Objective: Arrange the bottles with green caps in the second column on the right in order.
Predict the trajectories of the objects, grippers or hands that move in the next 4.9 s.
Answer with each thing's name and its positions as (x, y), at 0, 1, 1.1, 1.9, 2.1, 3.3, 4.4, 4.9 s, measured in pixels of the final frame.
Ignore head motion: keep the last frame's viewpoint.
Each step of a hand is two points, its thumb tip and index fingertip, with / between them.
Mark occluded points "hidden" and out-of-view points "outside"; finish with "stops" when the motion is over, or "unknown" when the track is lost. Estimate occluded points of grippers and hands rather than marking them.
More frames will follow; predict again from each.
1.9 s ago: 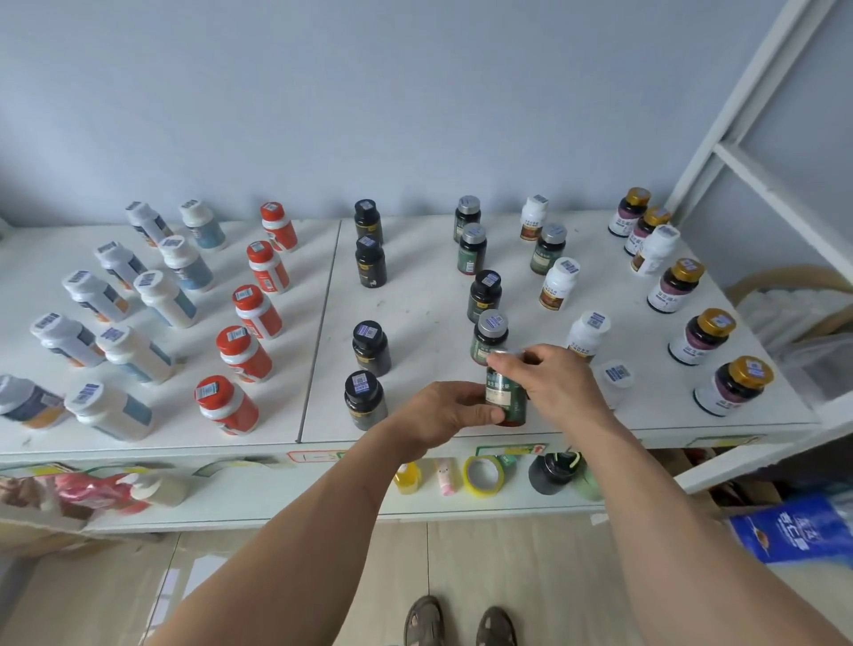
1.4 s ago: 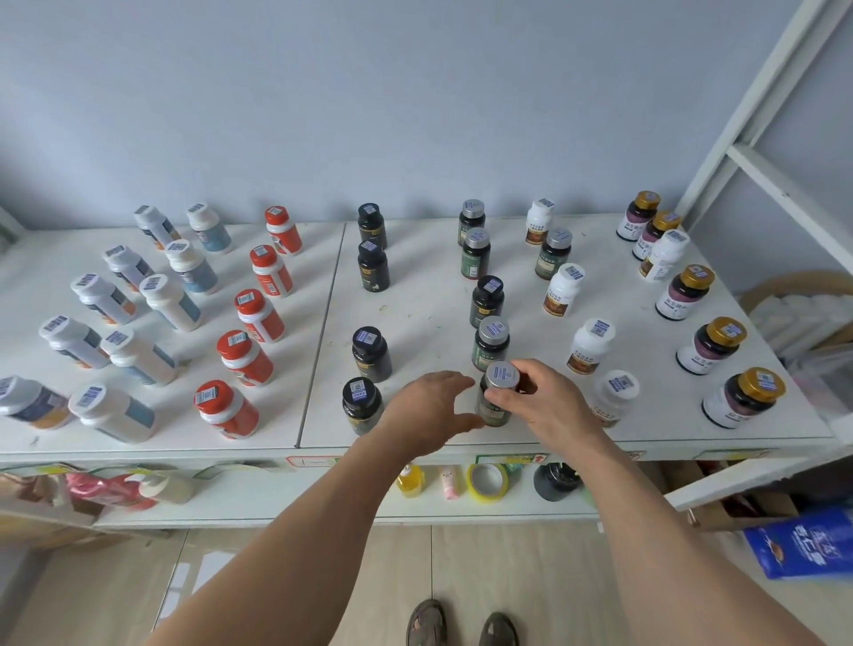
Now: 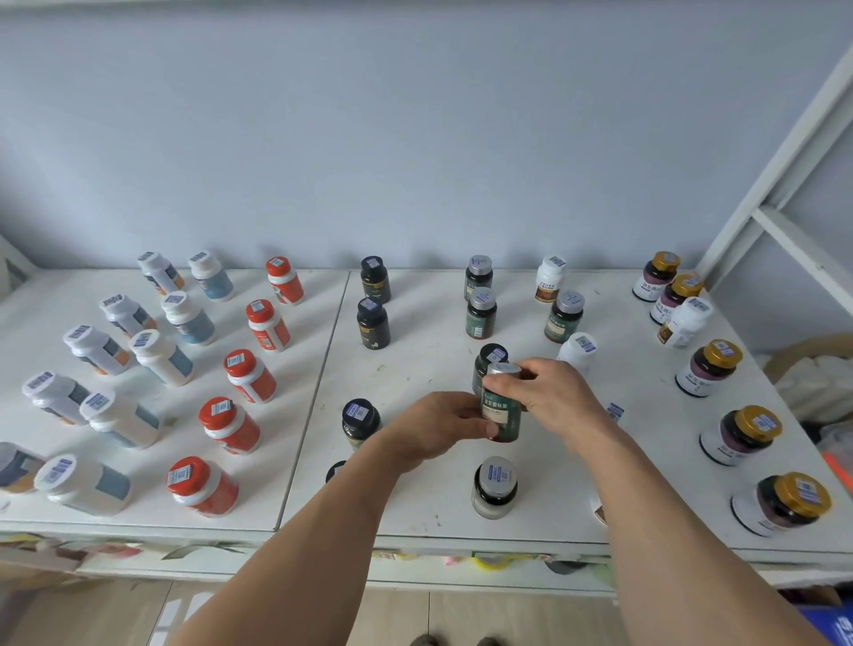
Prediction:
green bottle with silver cap: (501, 401) (487, 417) (488, 419) stops
black bottle with black cap: (488, 365) (488, 365) (488, 365) (492, 359) (495, 344) (436, 344) (358, 355) (358, 355)
left hand: (496, 434)/(498, 413) (463, 427)/(466, 388) (464, 424)/(467, 385) (477, 377)/(468, 346) (485, 369)/(491, 351) (405, 346)/(401, 338) (355, 334)/(355, 332) (453, 317)/(449, 298)
right hand: (484, 378)/(498, 383) (474, 425)/(482, 393) (474, 428)/(484, 394) (486, 339)/(491, 336) (487, 312)/(491, 320) (428, 337)/(434, 325) (363, 346)/(386, 321) (476, 305)/(501, 283)

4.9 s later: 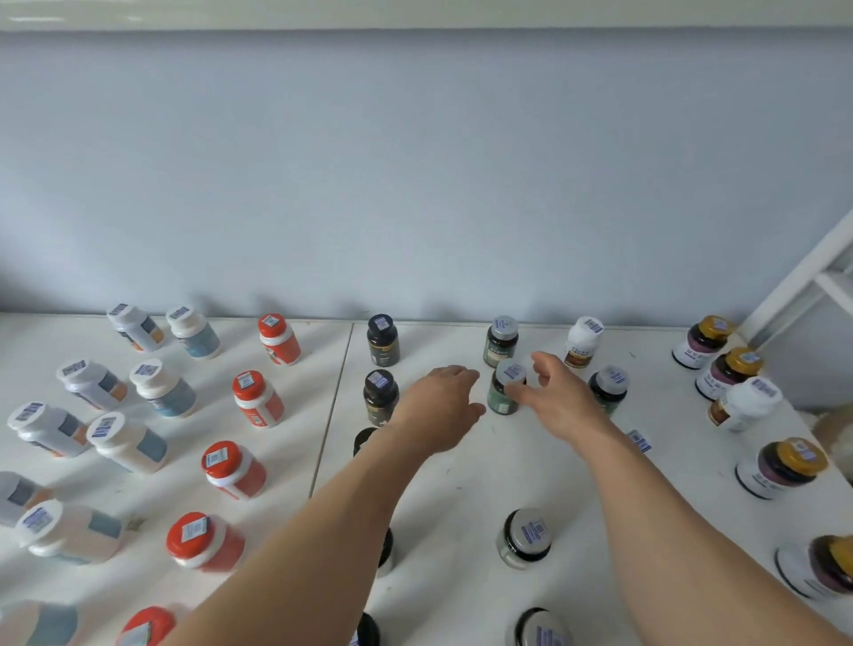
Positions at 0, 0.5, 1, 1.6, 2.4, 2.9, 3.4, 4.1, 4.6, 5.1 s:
green bottle with silver cap: (501, 340) (501, 340) (501, 340) (501, 340) (501, 337) (511, 322) (506, 320) (494, 336) (495, 328) (495, 328)
left hand: (481, 400)/(473, 373) (513, 403)/(503, 382) (515, 403)/(516, 387) (488, 408)/(480, 379) (489, 358)/(478, 332) (506, 351)/(507, 342) (494, 350)/(489, 331) (478, 343)/(469, 336) (534, 361)/(522, 347) (708, 598)/(675, 538)
right hand: (505, 383)/(532, 352) (511, 364)/(515, 357) (511, 348)/(516, 356) (501, 394)/(507, 371) (495, 337)/(499, 324) (502, 301)/(516, 301) (499, 302)/(510, 303) (492, 325)/(509, 304) (547, 368)/(551, 352) (762, 552)/(733, 499)

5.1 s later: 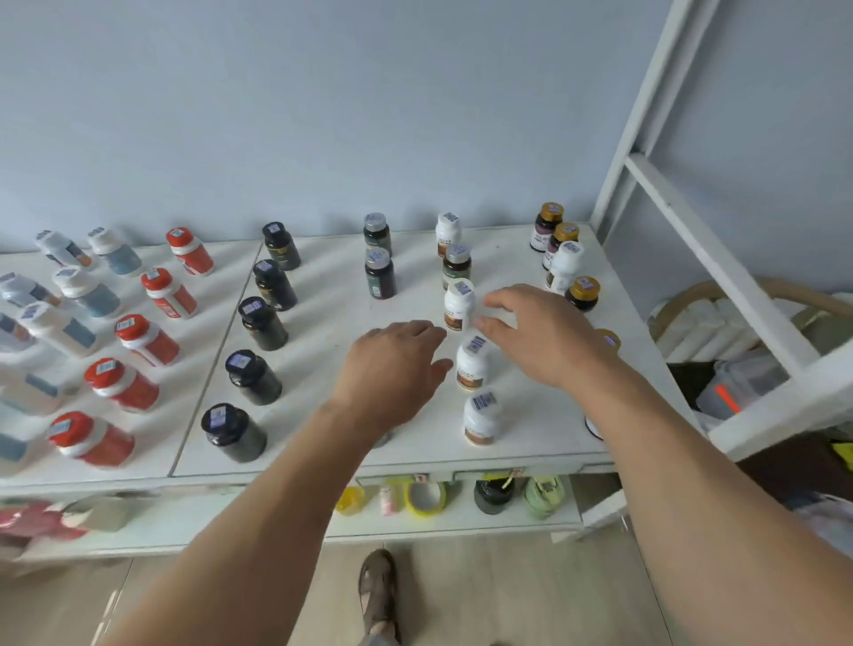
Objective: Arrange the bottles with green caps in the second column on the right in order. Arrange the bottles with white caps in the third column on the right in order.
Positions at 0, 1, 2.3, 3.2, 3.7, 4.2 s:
left hand: (450, 353)/(443, 326) (468, 477)/(446, 446) (492, 462)/(489, 438) (467, 450)/(457, 405) (451, 417)/(446, 382) (458, 374)/(452, 332)
right hand: (480, 314)/(483, 295) (518, 473)/(536, 437) (478, 410)/(483, 396) (474, 423)/(481, 396) (478, 376)/(493, 350) (467, 357)/(474, 340)

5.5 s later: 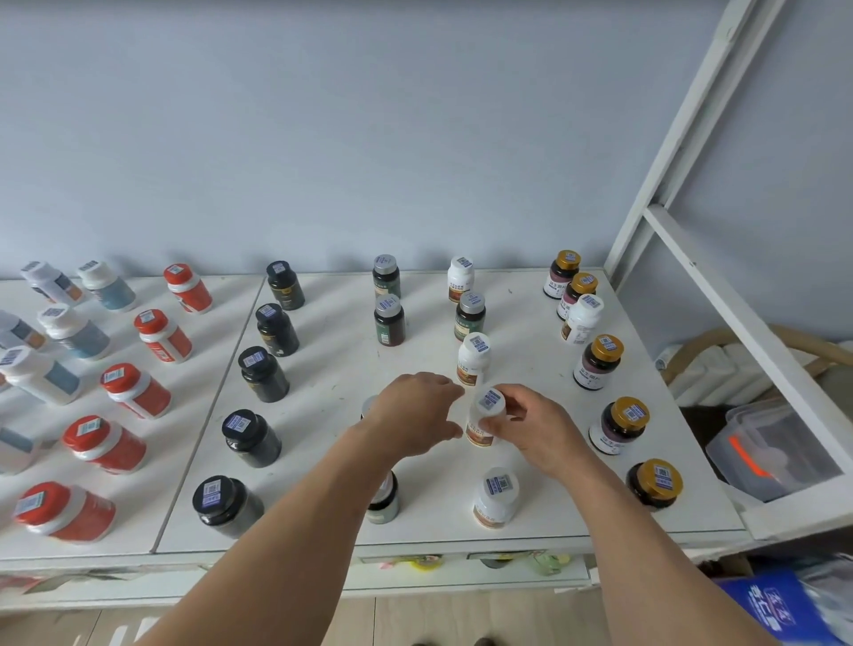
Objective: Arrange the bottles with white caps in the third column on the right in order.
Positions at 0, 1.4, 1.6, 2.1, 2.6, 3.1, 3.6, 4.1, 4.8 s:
white bottle with brown label: (472, 358) (478, 337) (478, 338) (473, 351) (471, 359) stops
left hand: (464, 420)/(463, 379) (473, 356)/(477, 351) (474, 357)/(477, 353) (455, 368)/(449, 340) (449, 358)/(445, 341) (450, 335)/(446, 311) (461, 320)/(460, 310) (468, 314)/(475, 307) (451, 303)/(448, 295)
right hand: (479, 422)/(486, 396) (463, 313)/(489, 312) (464, 311)/(489, 313) (461, 336)/(480, 327) (459, 361)/(479, 340) (464, 314)/(479, 286) (457, 288)/(466, 280) (463, 270)/(479, 282) (455, 288)/(468, 279)

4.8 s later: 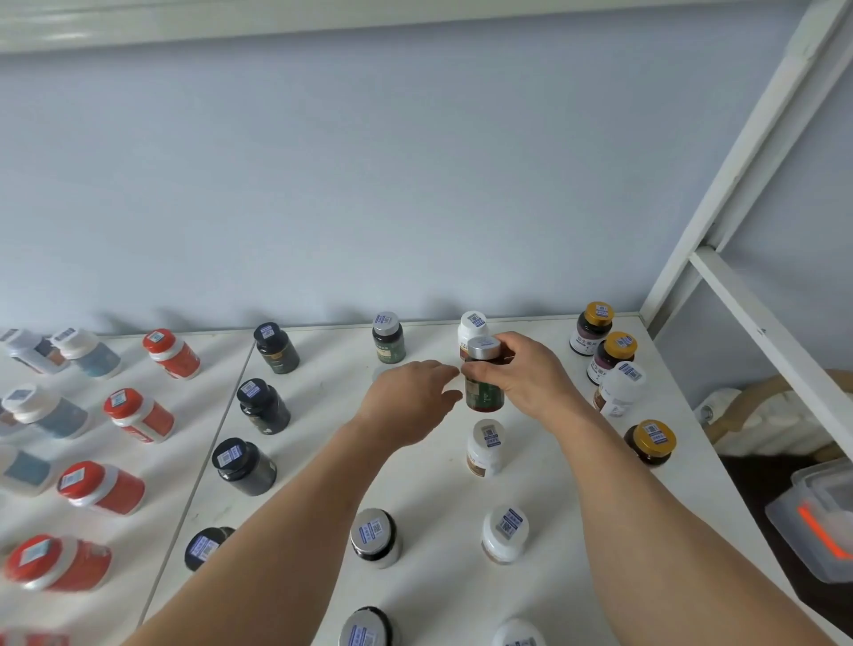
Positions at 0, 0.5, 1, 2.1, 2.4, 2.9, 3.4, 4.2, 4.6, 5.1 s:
green bottle with silver cap: (484, 373) (423, 412) (374, 452) (381, 454) stops
left hand: (458, 383)/(455, 367) (376, 415)/(373, 407) (338, 459)/(338, 446) (416, 360)/(414, 341) (445, 346)/(437, 320) (470, 342)/(466, 332) (476, 337)/(478, 326) (446, 341)/(439, 331) (451, 346)/(446, 336) (501, 433)/(489, 409)
right hand: (462, 366)/(479, 350) (407, 409)/(423, 383) (358, 458)/(375, 424) (457, 347)/(478, 319) (461, 337)/(475, 305) (461, 299)/(470, 295) (461, 291)/(473, 303) (452, 345)/(461, 322) (475, 351)/(478, 343) (529, 430)/(532, 406)

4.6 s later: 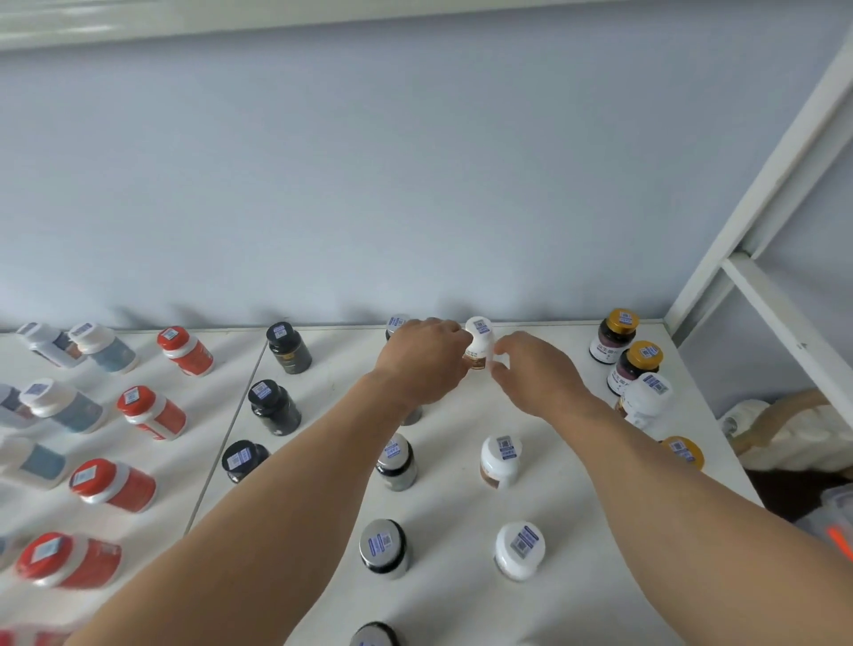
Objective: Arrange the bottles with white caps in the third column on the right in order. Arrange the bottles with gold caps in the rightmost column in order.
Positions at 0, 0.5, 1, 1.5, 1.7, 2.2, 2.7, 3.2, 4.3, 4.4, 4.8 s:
left hand: (469, 352)/(464, 341) (522, 449)/(509, 422) outside/(651, 615) outside outside outside outside outside outside/(671, 640) outside/(672, 634) (709, 637)/(658, 557)
right hand: (493, 358)/(497, 348) (551, 447)/(555, 420) outside/(769, 583) outside outside outside outside/(791, 639) outside outside outside/(756, 639) (715, 608)/(712, 533)

